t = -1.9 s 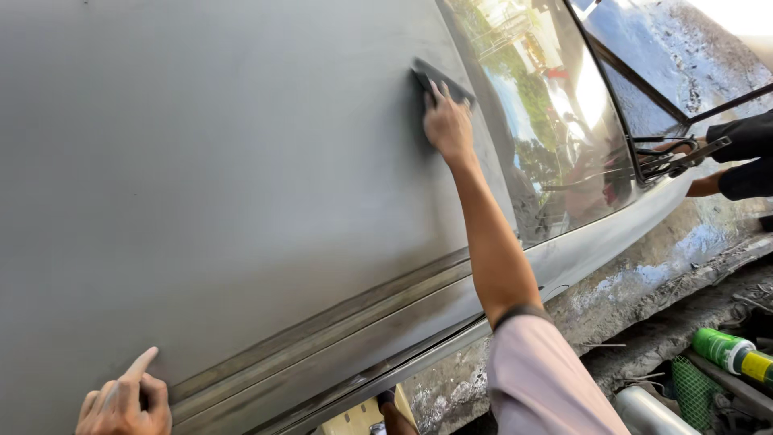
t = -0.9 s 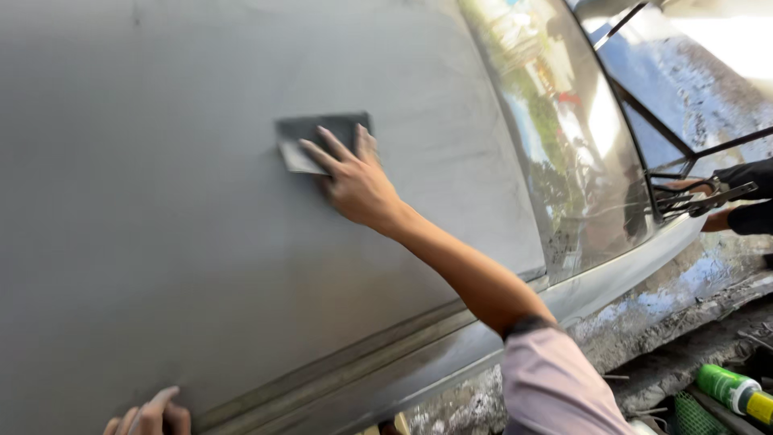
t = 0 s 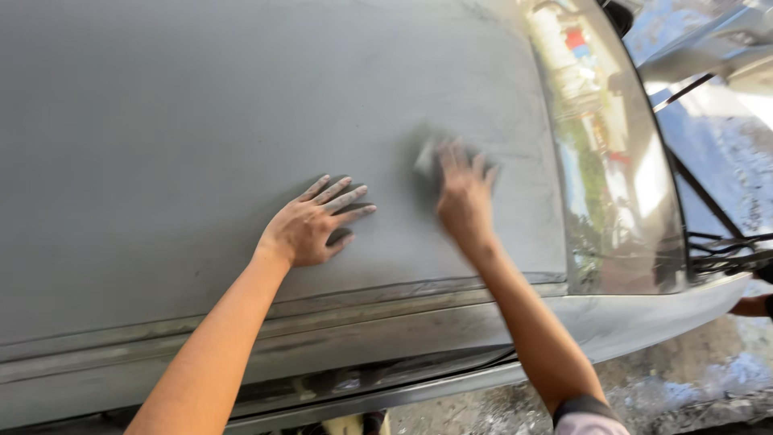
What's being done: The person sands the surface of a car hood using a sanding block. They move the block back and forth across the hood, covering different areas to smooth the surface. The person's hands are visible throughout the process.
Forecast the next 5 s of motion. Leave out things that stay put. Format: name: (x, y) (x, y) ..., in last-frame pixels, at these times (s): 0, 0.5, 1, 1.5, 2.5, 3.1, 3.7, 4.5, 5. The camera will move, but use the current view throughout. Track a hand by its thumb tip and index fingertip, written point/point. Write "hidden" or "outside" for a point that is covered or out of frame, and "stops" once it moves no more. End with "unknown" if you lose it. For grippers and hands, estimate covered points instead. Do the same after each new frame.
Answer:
dark gray sandpaper pad: (449, 161) (503, 135) (434, 109) (462, 57) (503, 76) (437, 83) (478, 75) (411, 86) (495, 98)
left hand: (348, 237)/(370, 206) (348, 247)/(377, 225) (344, 254)/(375, 229) (341, 255)/(376, 229) (334, 257)/(367, 235) (330, 256)/(354, 240) (326, 255)/(352, 241) (322, 261)/(353, 243) (327, 251)/(362, 229)
right hand: (450, 192)/(442, 158) (483, 153)/(478, 118) (444, 114)/(442, 87) (456, 70)/(464, 54) (476, 64)/(492, 61) (439, 68)/(451, 56) (455, 68)/(466, 60) (425, 70)/(432, 59) (457, 89)/(477, 75)

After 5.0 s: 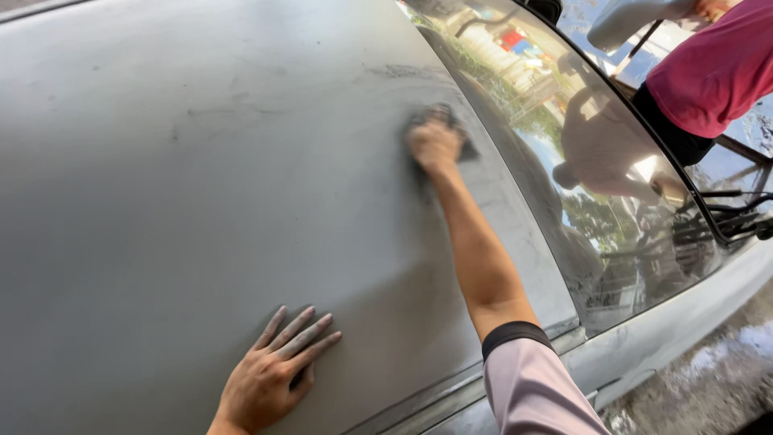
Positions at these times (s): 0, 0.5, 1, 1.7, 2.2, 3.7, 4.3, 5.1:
dark gray sandpaper pad: (441, 134) (443, 192) (417, 307) (425, 331) (396, 336) (296, 213) (394, 198) (332, 336)
left hand: (307, 364)/(336, 330) (306, 352)/(333, 317) (326, 313)/(340, 288) (321, 336)/(341, 307) (349, 368)/(376, 337) (346, 248)/(355, 209) (435, 222)/(441, 191) (341, 366)/(376, 323)
right hand: (400, 139)/(416, 118) (420, 207)/(425, 183) (419, 303)/(418, 266) (426, 325)/(436, 291) (397, 335)/(393, 305) (464, 333)/(455, 293) (479, 343)/(465, 298) (475, 341)/(464, 297)

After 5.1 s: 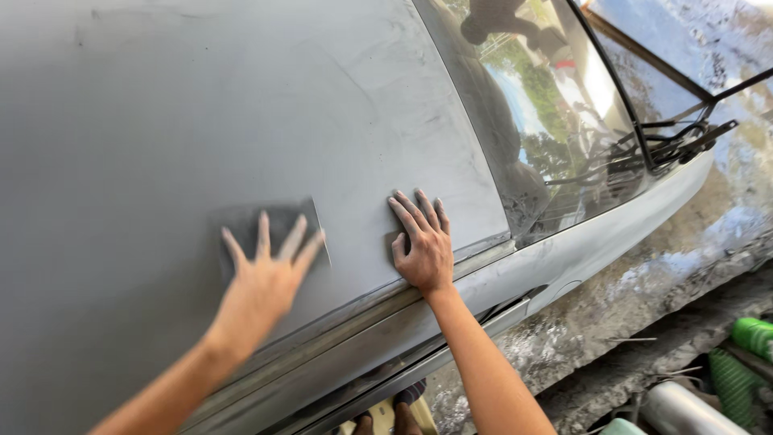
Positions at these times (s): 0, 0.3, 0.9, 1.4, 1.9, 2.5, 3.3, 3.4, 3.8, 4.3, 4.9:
dark gray sandpaper pad: (273, 239) (218, 95) (292, 61) (290, 113) (325, 182) (330, 189) (322, 134) (354, 75) (363, 81) (347, 83) (342, 50)
left hand: (283, 266)/(315, 227) (263, 112)/(278, 70) (322, 86)/(327, 47) (342, 135)/(345, 99) (323, 198)/(357, 174) (306, 224)/(287, 166) (261, 224)/(247, 185) (260, 225)/(245, 185) (257, 227)/(241, 189) (252, 239)/(237, 199) (251, 249)/(235, 207)
right hand: (403, 237)/(393, 197) (404, 236)/(394, 198) (417, 232)/(420, 189) (413, 228)/(414, 189) (399, 216)/(414, 172) (361, 215)/(337, 169) (328, 139)/(317, 103) (353, 93)/(351, 63) (366, 87)/(362, 57) (354, 102)/(346, 59) (308, 47)/(322, 21)

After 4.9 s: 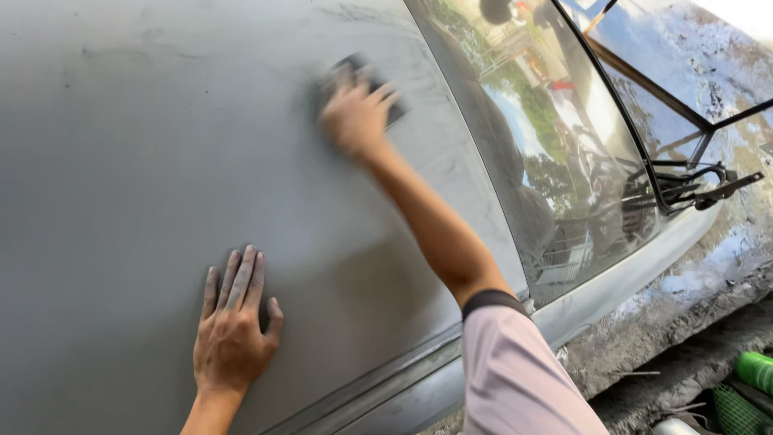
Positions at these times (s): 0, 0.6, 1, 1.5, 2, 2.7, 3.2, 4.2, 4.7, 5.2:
dark gray sandpaper pad: (361, 94) (415, 63) (396, 65) (361, 82) (390, 61) (415, 65) (373, 81) (349, 82) (299, 117) (243, 137)
left hand: (269, 299)/(254, 256) (271, 300)/(255, 256) (268, 300)/(253, 256) (268, 299)/(253, 257) (269, 296)/(254, 253) (270, 296)/(254, 254) (270, 296)/(256, 255) (272, 293)/(256, 251) (273, 292)/(257, 248) (281, 285)/(261, 242)
right hand: (329, 92)/(343, 66) (364, 54)/(378, 59) (358, 61)/(380, 52) (350, 59)/(372, 46) (360, 52)/(377, 36) (378, 44)/(401, 37) (352, 67)/(372, 49) (318, 100)/(329, 81) (294, 121)/(300, 94) (267, 128)/(258, 105)

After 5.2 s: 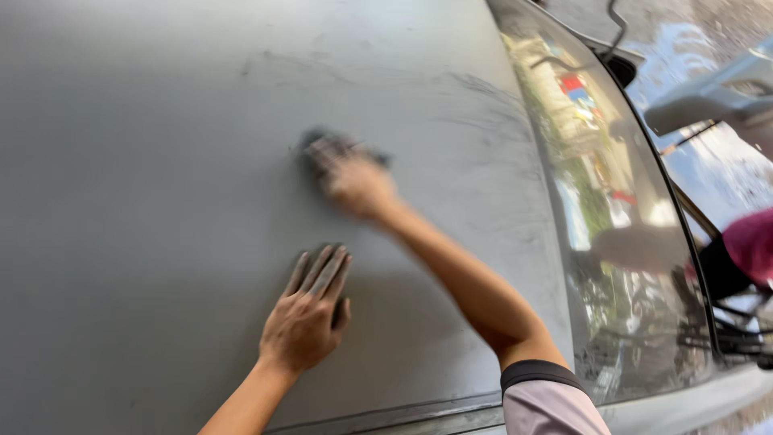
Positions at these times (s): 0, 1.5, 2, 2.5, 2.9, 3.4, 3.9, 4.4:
dark gray sandpaper pad: (342, 158) (407, 227) (369, 235) (383, 215) (297, 107) (363, 133) (396, 181) (393, 154)
left hand: (343, 299)/(341, 254) (372, 268)/(356, 220) (357, 250)/(370, 231) (388, 246)/(409, 220) (350, 144)/(366, 133) (380, 165)/(389, 134) (404, 204)/(420, 188) (391, 167)/(400, 144)
right hand: (365, 158)/(364, 137) (416, 246)/(398, 217) (414, 260)/(433, 225) (416, 270)/(436, 239) (415, 292)/(434, 256) stops

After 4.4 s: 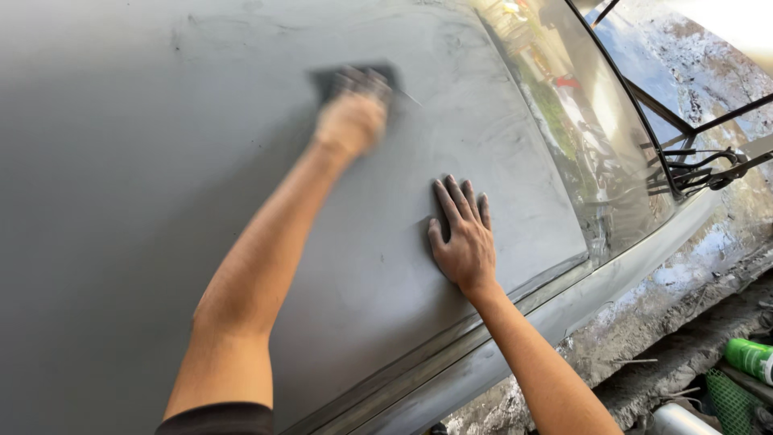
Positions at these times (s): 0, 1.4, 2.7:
dark gray sandpaper pad: (356, 89) (280, 89) (314, 114)
left hand: (358, 104)/(360, 77) (338, 112)/(326, 75) (340, 142)/(346, 113)

